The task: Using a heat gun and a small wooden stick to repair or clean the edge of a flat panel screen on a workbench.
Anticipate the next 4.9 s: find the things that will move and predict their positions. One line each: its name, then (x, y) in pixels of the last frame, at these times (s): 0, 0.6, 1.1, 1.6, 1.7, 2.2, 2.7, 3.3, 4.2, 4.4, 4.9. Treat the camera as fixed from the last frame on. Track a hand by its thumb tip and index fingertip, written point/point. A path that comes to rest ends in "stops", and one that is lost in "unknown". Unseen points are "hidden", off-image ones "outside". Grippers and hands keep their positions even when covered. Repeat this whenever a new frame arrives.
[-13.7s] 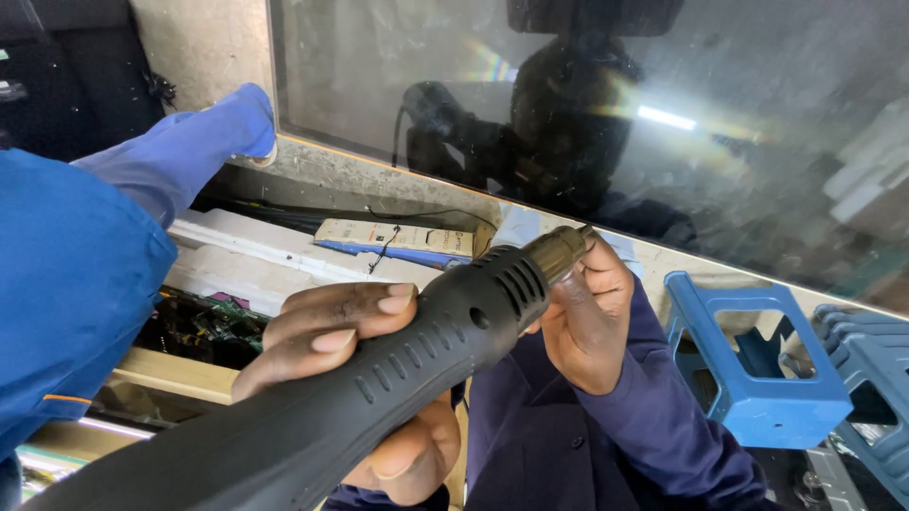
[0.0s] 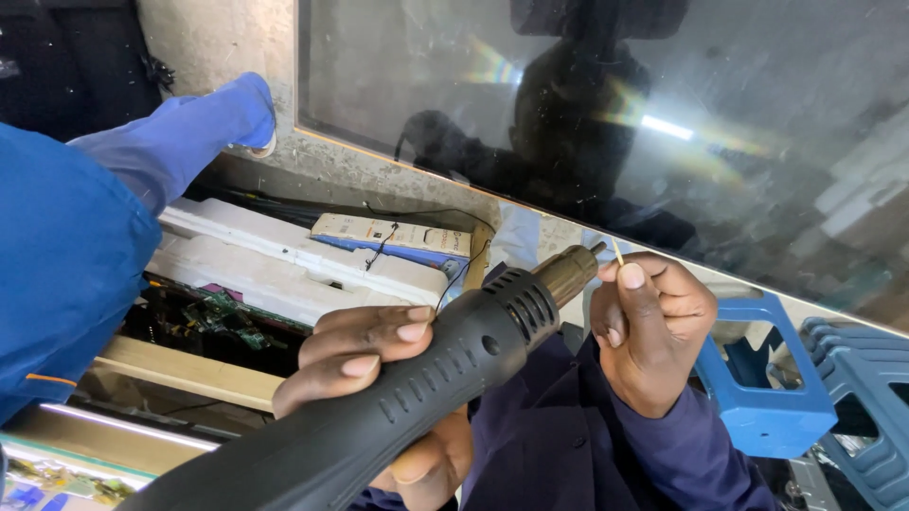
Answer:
black heat gun with metal nozzle: (426, 378) (414, 377) (401, 368) (386, 366) (384, 367) (369, 363) (360, 361) (359, 361) (339, 360) stops
small thin wooden stick: (623, 267) (621, 262) (611, 257) (604, 255) (605, 254) (596, 252) (609, 266) (607, 264) (590, 260) stops
left hand: (411, 466)/(363, 366) (399, 460)/(345, 367) (384, 455)/(335, 360) (374, 454)/(323, 361) (369, 453)/(318, 360) (349, 445)/(305, 354) (337, 447)/(297, 353) (338, 449)/(297, 356) (313, 444)/(279, 352) stops
right hand: (632, 270)/(602, 277) (626, 264)/(597, 270) (619, 264)/(596, 262) (610, 267)/(593, 260) (609, 262)/(593, 260) (597, 256)/(588, 254) (604, 255)/(609, 253) (602, 256)/(603, 253) (580, 249)/(597, 240) (577, 248)/(594, 241) (583, 250)/(602, 242)

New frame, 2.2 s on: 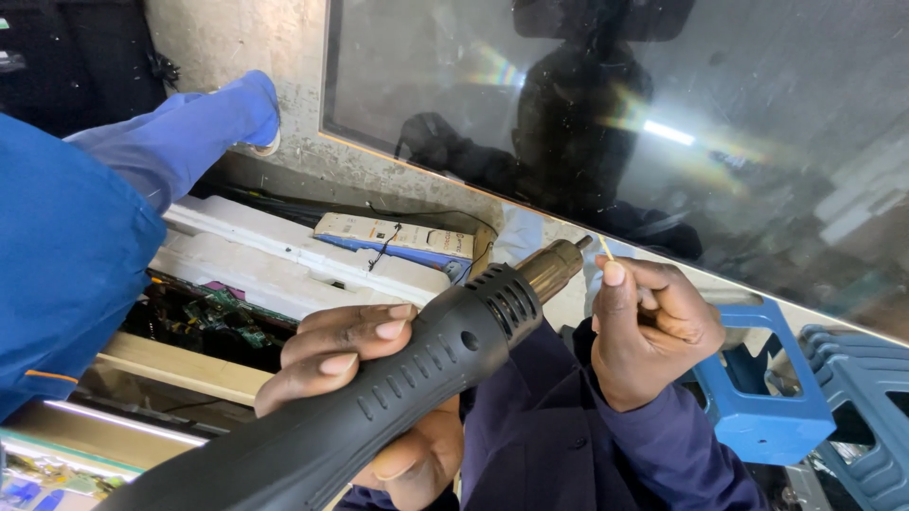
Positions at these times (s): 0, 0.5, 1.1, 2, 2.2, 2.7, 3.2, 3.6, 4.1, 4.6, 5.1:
black heat gun with metal nozzle: (405, 375) (397, 373) (395, 373) (376, 371) (371, 374) (372, 375) (368, 374) (355, 372) (352, 370) (344, 373) (338, 379)
small thin wooden stick: (614, 263) (625, 276) (623, 275) (606, 270) (606, 271) (611, 272) (602, 270) (598, 270) (591, 266) stops
left hand: (391, 458)/(340, 365) (379, 459)/(333, 364) (380, 461)/(333, 367) (356, 456)/(314, 362) (350, 456)/(310, 365) (353, 453)/(313, 367) (345, 454)/(306, 365) (335, 453)/(296, 364) (331, 450)/(293, 365) (322, 454)/(286, 365) (317, 456)/(281, 371)
right hand: (615, 267)/(605, 265) (621, 266)/(624, 264) (619, 267)/(619, 264) (597, 259)/(613, 251) (594, 258)/(611, 251) (600, 261)/(618, 253) (592, 253)/(608, 251) (585, 255)/(605, 249) (581, 250)/(598, 247) (577, 245)/(590, 259) (575, 243)/(585, 265)

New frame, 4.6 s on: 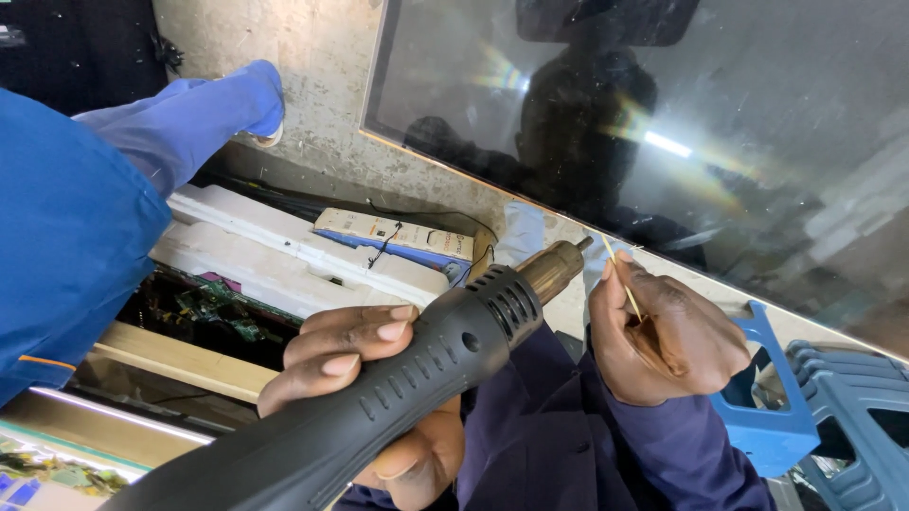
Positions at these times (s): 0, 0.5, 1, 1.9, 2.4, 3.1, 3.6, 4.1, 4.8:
black heat gun with metal nozzle: (406, 376) (398, 382) (397, 381) (390, 378) (388, 380) (387, 382) (385, 380) (387, 385) (384, 390)
left hand: (394, 458)/(343, 366) (386, 460)/(336, 371) (381, 459)/(333, 369) (374, 454)/(327, 366) (372, 460)/(326, 371) (370, 464)/(325, 373) (369, 464)/(321, 376) (370, 469)/(322, 378) (366, 475)/(320, 383)
right hand: (612, 254)/(624, 269) (611, 252)/(619, 275) (609, 253)/(621, 269) (608, 250)/(614, 272) (613, 252)/(617, 274) (601, 252)/(608, 265) (597, 252)/(606, 263) (611, 253)/(617, 269) (609, 252)/(620, 260)

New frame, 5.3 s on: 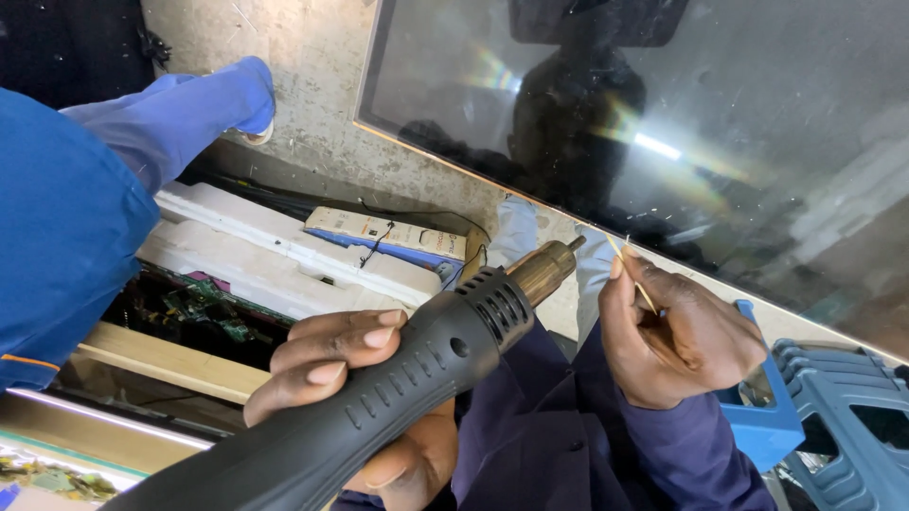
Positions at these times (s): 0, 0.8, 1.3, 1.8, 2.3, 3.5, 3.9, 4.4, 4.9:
black heat gun with metal nozzle: (395, 383) (410, 378) (412, 375) (413, 375) (414, 379) (419, 347) (427, 391) (411, 445) outside
small thin wooden stick: (632, 275) (636, 280) (636, 275) (633, 276) (634, 279) (631, 338) (669, 386) (595, 447) (732, 373)
left hand: (378, 468)/(329, 377) (396, 456)/(348, 365) (400, 453)/(350, 362) (403, 455)/(348, 366) (401, 461)/(350, 369) (349, 367)/(332, 351) (357, 436)/(327, 402) (414, 468)/(352, 434) outside
right hand: (622, 252)/(634, 259) (623, 259)/(638, 267) (626, 260)/(640, 257) (626, 261)/(635, 259) (621, 259)/(633, 274) (624, 337)/(613, 326) (650, 380)/(643, 374) (589, 433)/(595, 446) (710, 366)/(734, 372)

